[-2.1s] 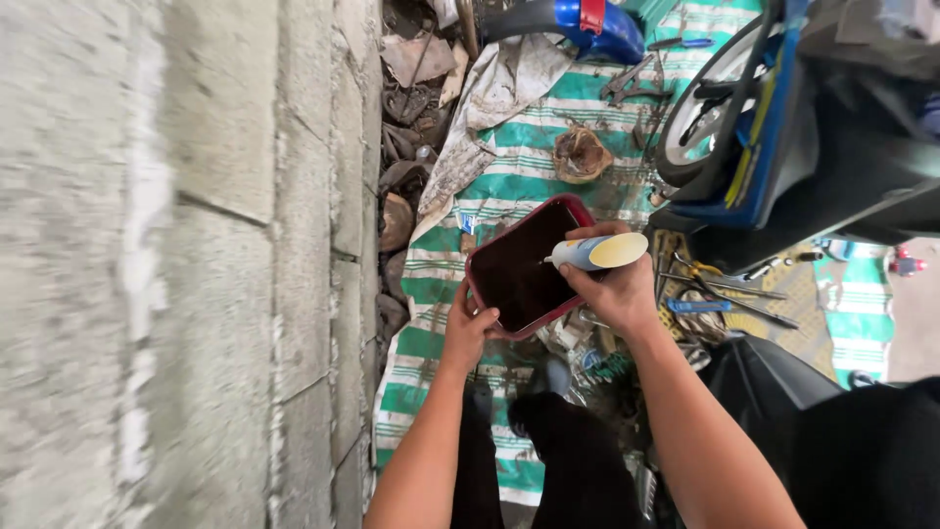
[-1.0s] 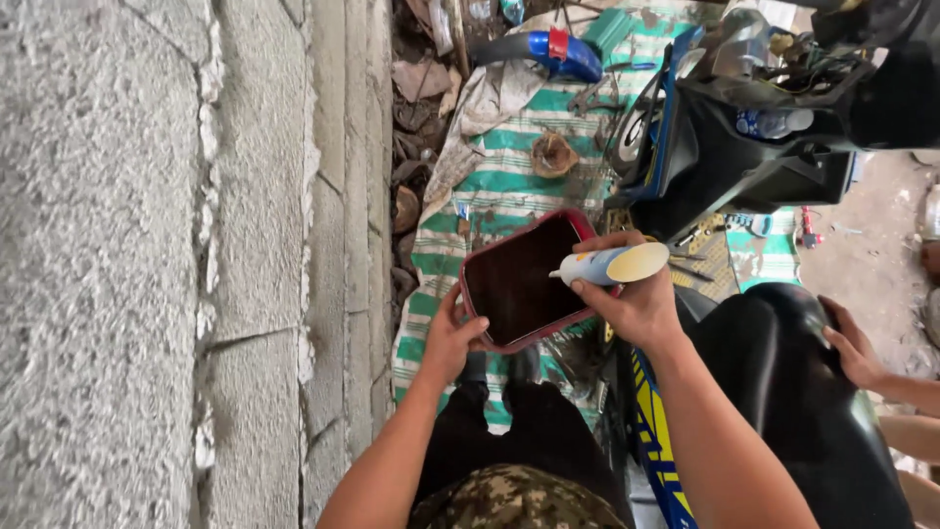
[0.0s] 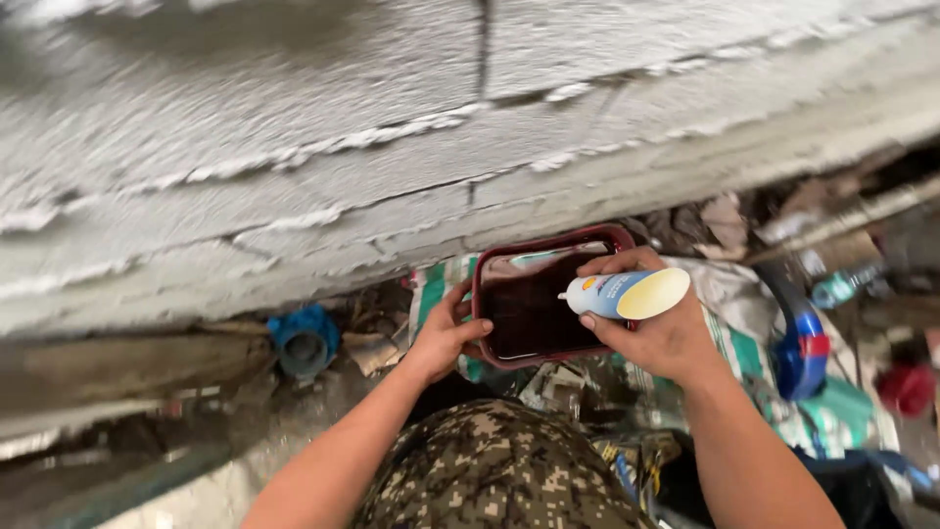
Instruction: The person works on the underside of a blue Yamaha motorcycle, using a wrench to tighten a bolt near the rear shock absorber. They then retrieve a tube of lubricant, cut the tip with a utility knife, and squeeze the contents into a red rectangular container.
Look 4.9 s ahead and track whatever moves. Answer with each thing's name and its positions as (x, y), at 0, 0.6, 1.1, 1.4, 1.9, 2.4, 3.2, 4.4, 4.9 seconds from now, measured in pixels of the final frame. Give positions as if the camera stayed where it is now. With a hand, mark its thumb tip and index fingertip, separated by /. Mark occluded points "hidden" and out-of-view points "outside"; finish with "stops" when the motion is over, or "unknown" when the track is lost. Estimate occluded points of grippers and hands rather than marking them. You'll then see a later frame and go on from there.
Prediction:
red rectangular container: (549, 297) (234, 372) outside outside outside outside outside outside outside
blue and white lubricant tube: (624, 294) (211, 357) outside outside outside outside outside outside outside
left hand: (492, 327)/(476, 282) (238, 423)/(221, 389) (65, 515)/(34, 515) outside outside outside outside outside outside
right hand: (582, 323)/(608, 281) (206, 410)/(194, 360) outside outside outside outside outside outside outside

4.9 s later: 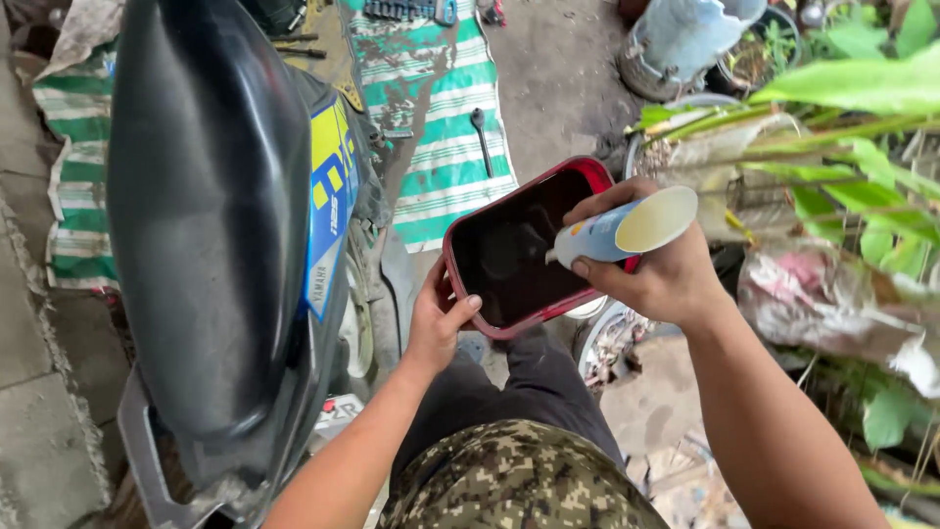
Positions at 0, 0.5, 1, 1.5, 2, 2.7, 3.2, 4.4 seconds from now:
red rectangular container: (529, 248) outside outside outside outside (450, 8) (451, 6) outside
blue and white lubricant tube: (623, 229) (601, 21) outside outside outside outside outside outside
left hand: (479, 303)/(451, 251) (517, 160)/(477, 141) (533, 69)/(495, 73) (498, 59)/(472, 66) (465, 75)/(447, 76) (447, 69)/(438, 68) (449, 55)/(439, 63) (492, 90)/(479, 80)
right hand: (573, 272)/(594, 221) (576, 68)/(579, 24) outside outside (479, 4)/outside (473, 7)/outside (470, 8)/outside outside

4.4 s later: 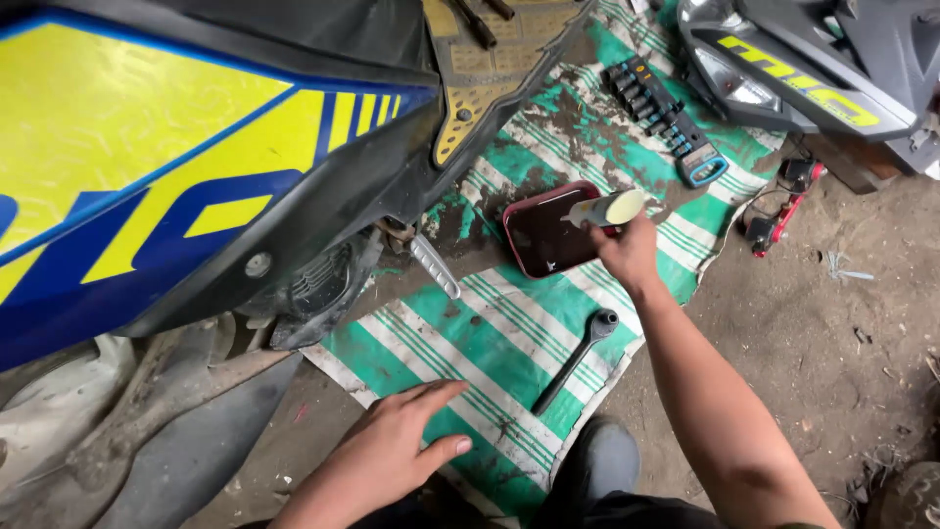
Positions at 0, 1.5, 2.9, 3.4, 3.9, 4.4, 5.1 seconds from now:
blue and white lubricant tube: (605, 210) (623, 207) (598, 201) (615, 115) outside (588, 22) (588, 22)
left hand: (461, 443)/(463, 387) (462, 409)/(464, 372) (455, 420)/(462, 381) (463, 430)/(469, 387) (440, 422)/(460, 400) (475, 465)/(485, 415) (425, 358)/(485, 368)
right hand: (591, 229)/(607, 207) (605, 222)/(630, 205) (589, 220)/(604, 200) (606, 122)/(638, 110) (600, 8)/outside (635, 13)/outside (443, 414)/(453, 385)

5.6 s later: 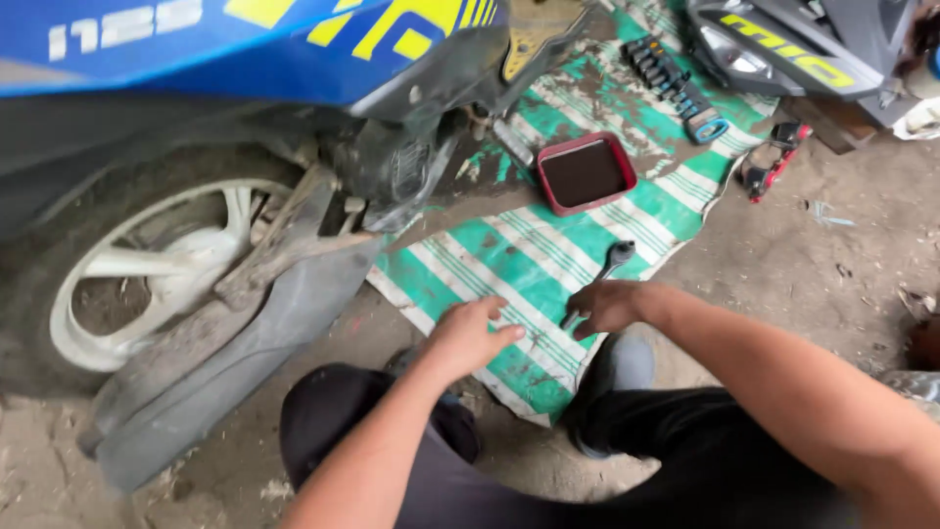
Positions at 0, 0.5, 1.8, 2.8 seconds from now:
left hand: (518, 335)/(503, 307) (555, 320)/(552, 288) (567, 363)/(569, 337) (524, 369)/(523, 338)
right hand: (574, 336)/(572, 318) (669, 211)/(663, 194) unknown

